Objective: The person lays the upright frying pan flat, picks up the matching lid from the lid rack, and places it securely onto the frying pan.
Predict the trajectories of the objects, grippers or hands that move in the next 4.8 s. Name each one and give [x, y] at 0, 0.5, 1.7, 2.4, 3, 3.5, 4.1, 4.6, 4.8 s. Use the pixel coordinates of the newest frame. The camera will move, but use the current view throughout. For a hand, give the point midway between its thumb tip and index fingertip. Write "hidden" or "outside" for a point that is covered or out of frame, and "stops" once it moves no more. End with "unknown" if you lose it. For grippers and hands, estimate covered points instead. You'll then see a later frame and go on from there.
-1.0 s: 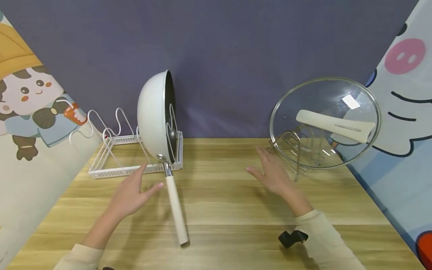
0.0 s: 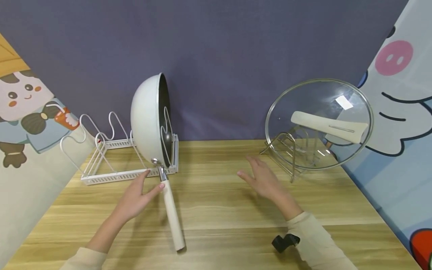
left hand: [155, 177] [158, 176] [162, 179] [163, 181] [164, 182] [165, 184] stops
right hand: [245, 164] [241, 164] [236, 167] [233, 168] [228, 169] [226, 172] [224, 177] [220, 181] [218, 182]

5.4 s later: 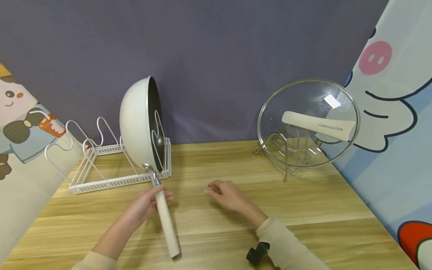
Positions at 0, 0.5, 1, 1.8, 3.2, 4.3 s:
right hand: [207, 190] [203, 192] [199, 196] [192, 200] [181, 203] [175, 209]

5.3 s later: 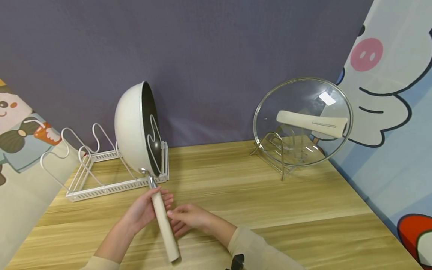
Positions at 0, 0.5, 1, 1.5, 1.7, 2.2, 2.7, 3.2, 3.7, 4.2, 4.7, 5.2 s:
right hand: [168, 219] [165, 221] [161, 222] [158, 221] [156, 222] [152, 226] [151, 227] [154, 226] [154, 230] [156, 232] stops

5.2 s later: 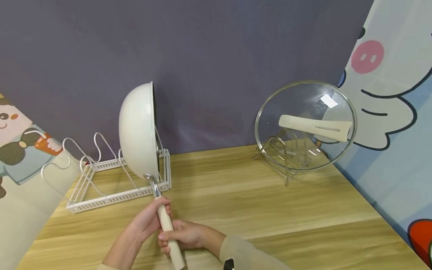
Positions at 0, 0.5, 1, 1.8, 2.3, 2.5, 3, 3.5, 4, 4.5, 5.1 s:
white frying pan with dark interior: [139, 140] [132, 129] [131, 128] [136, 134] [142, 136] [142, 134] [137, 128] [127, 123] [122, 115] [113, 111] [118, 109]
right hand: [162, 241] [162, 240] [161, 241] [162, 244] [162, 246] [163, 246] [162, 247] [158, 245] stops

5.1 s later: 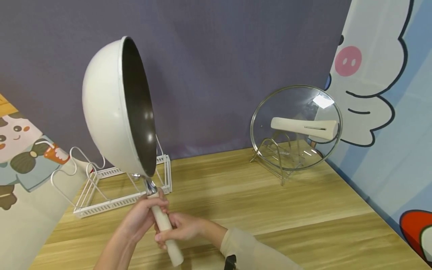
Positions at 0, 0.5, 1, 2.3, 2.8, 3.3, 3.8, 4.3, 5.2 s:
white frying pan with dark interior: [121, 116] [135, 117] [147, 111] [169, 114] [171, 114] [182, 112] [174, 119] [177, 118] [180, 116]
left hand: [165, 204] [176, 203] [187, 198] [200, 202] [196, 205] [200, 201] [203, 195] [202, 198] [207, 199]
right hand: [160, 241] [170, 238] [183, 232] [194, 234] [193, 236] [190, 234] [191, 235] [190, 236] [196, 234]

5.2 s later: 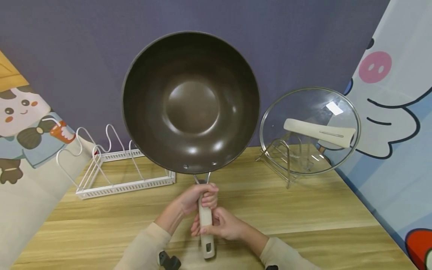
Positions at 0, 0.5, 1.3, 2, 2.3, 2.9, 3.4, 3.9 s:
white frying pan with dark interior: [192, 107] [198, 115] [204, 114] [209, 108] [206, 104] [202, 114] [195, 115] [201, 116]
left hand: [213, 195] [215, 198] [217, 199] [224, 196] [227, 196] [223, 199] [221, 200] [221, 196]
right hand: [198, 229] [200, 233] [203, 234] [205, 234] [208, 232] [209, 237] stops

